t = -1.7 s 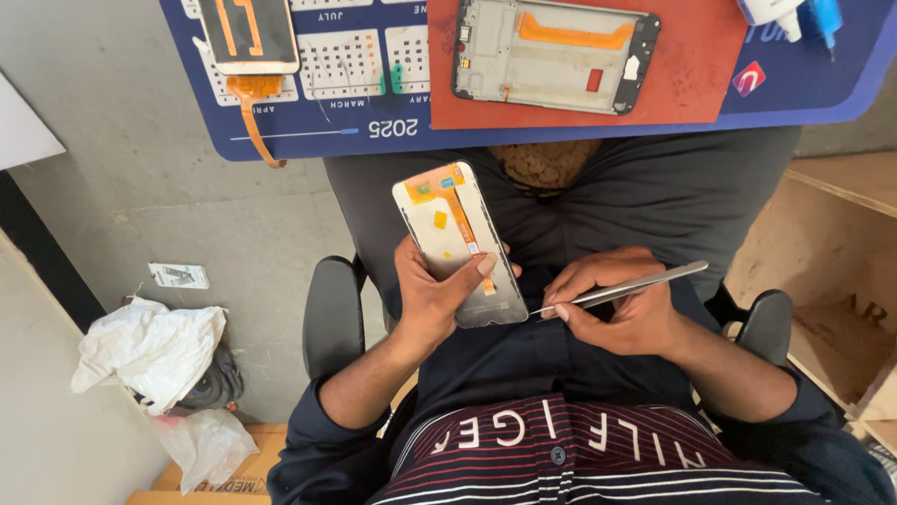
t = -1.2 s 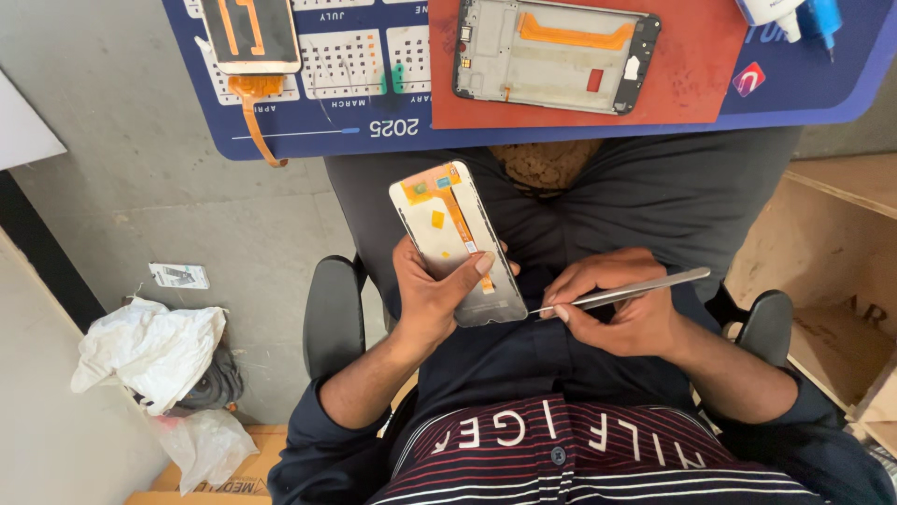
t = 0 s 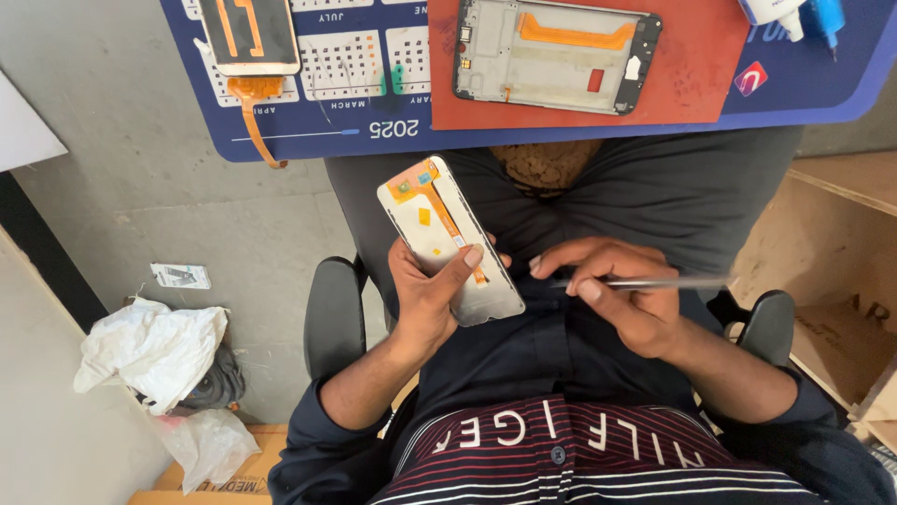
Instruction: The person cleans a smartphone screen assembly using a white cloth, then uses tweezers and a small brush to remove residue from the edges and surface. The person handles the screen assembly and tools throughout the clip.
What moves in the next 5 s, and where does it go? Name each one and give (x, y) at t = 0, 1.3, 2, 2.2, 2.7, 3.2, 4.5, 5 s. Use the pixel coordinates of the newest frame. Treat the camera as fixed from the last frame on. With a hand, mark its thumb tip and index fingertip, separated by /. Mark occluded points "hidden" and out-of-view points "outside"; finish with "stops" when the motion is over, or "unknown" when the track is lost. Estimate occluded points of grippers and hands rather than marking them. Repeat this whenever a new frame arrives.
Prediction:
smartphone screen assembly with orange flex cable: (450, 238) (458, 235) (479, 236) (476, 243) (481, 241) (480, 248) (490, 240) (492, 231)
long metal tweezers: (638, 283) (686, 2) (694, 18) stops
blue and green toothbrush: hidden outside (649, 144) (564, 252) (579, 230) (567, 258) (635, 167) (563, 204)
left hand: (475, 251)/(471, 228) (474, 229)/(477, 219) (493, 225)/(495, 207) (486, 232)/(491, 213) (491, 229)/(494, 209) (494, 241)/(494, 219) (511, 253)/(504, 226) (508, 236)/(494, 210)
right hand: (581, 282)/(570, 284) (690, 30)/outside (683, 177)/(660, 160) (564, 244)/(532, 252) (583, 249)/(543, 250) (577, 252)/(540, 268) (624, 169)/(620, 144) (581, 216)/(549, 195)

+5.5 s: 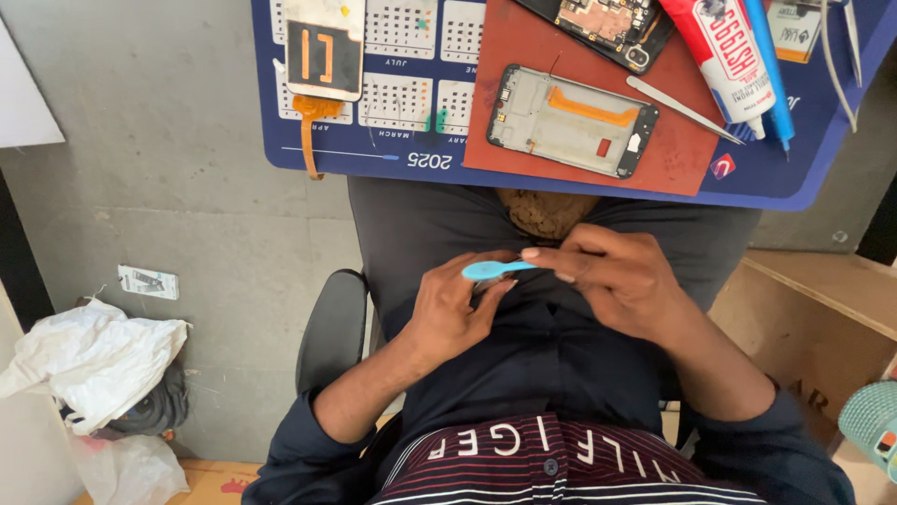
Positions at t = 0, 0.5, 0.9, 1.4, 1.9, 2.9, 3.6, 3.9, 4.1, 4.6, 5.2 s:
smartphone screen assembly with orange flex cable: (493, 281) (509, 276) (508, 275) (458, 223) (486, 249) (491, 260) (493, 274) (490, 276) (495, 283) (494, 285) (503, 286)
blue and green toothbrush: (544, 262) (561, 289) (565, 248) (558, 251) (577, 258) (578, 237) (582, 253) (601, 225) (603, 237) (647, 211) (740, 100)
left hand: (511, 283)/(507, 257) (511, 291)/(516, 259) (512, 300)/(498, 276) (453, 250)/(437, 209) (492, 255)/(488, 204) (498, 274)/(501, 215) (495, 287)/(503, 223) (494, 293)/(504, 229) (498, 299)/(505, 232) (498, 304)/(504, 234) (497, 303)/(506, 256)
right hand: (581, 269)/(537, 249) (574, 281)/(556, 286) (537, 262)/(538, 241) (514, 279)/(539, 273) (599, 252)/(578, 241) (548, 278)/(530, 282) (580, 249)/(572, 248) (603, 233)/(581, 235) (605, 231)/(588, 235) (633, 209)/(611, 212) (688, 118)/(687, 91)

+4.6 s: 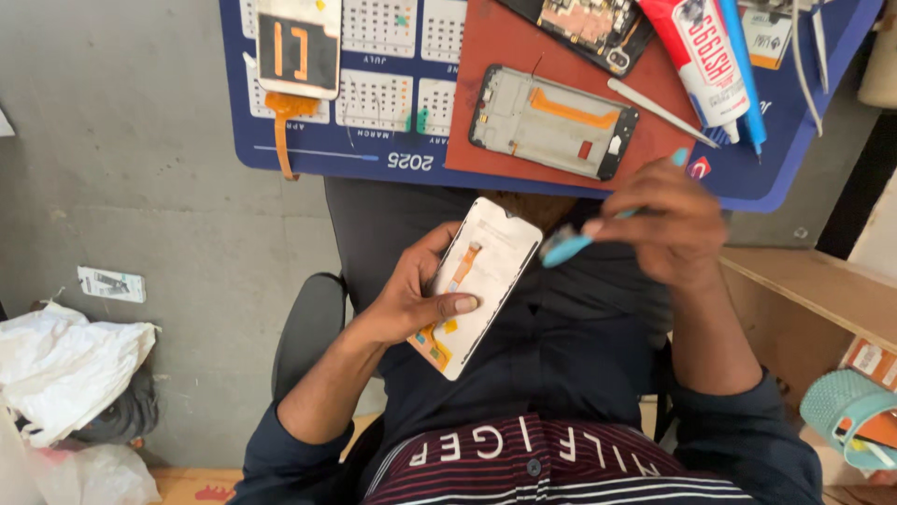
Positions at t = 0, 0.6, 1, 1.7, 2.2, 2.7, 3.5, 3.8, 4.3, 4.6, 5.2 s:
smartphone screen assembly with orange flex cable: (474, 286) (483, 287) (461, 294) (459, 299) (455, 300) (448, 305) (457, 303) (455, 306) stops
long metal tweezers: (662, 112) (662, 112) (633, 100) (668, 138) (646, 157) (696, 204) (578, 269) (579, 277) (580, 284) stops
blue and green toothbrush: (622, 215) (708, 108) (690, 92) (668, 135) stops
left hand: (478, 305)/(483, 235) (477, 304)/(486, 257) (471, 287)/(478, 275) (476, 285)/(485, 278) (471, 280)/(481, 276) (454, 261)/(468, 262) (467, 275)/(482, 251) (467, 279)/(481, 253) (466, 280)/(481, 255) (464, 276)/(477, 252) (468, 283)/(482, 257)
right hand: (608, 211)/(588, 214) (661, 122)/(660, 95) (654, 134)/(654, 110) (658, 127)/(688, 115) (648, 137)/(646, 130) (618, 188)/(630, 182) (537, 261)/(535, 247) (536, 269)/(535, 256) stops

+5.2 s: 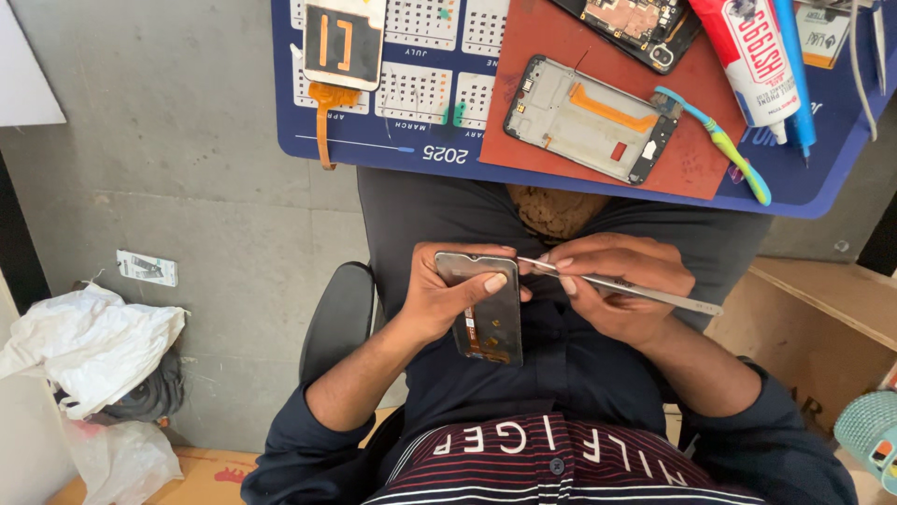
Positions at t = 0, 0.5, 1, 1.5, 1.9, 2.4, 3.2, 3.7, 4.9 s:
smartphone screen assembly with orange flex cable: (482, 307) (484, 307) (475, 327) (477, 341) (476, 342) (476, 342) (475, 336) (482, 353) (488, 361)
long metal tweezers: (622, 286) (624, 282) (661, 261) (622, 299) (624, 303) (623, 311) (626, 315) (635, 339) (630, 343)
left hand: (496, 280)/(511, 254) (502, 280)/(518, 256) (526, 321)/(546, 308) (528, 344)/(543, 337) (528, 342)/(544, 338) (527, 343)/(544, 337) (528, 339)/(545, 332) (535, 359)/(547, 353) (537, 367)/(548, 362)
right hand: (562, 271)/(564, 260) (563, 269)/(565, 258) (601, 275)/(608, 255) (579, 312)/(576, 308) (576, 314)/(579, 316) (576, 314)/(576, 313) (575, 314)/(571, 318) (583, 332)/(580, 337) (584, 340)/(577, 343)

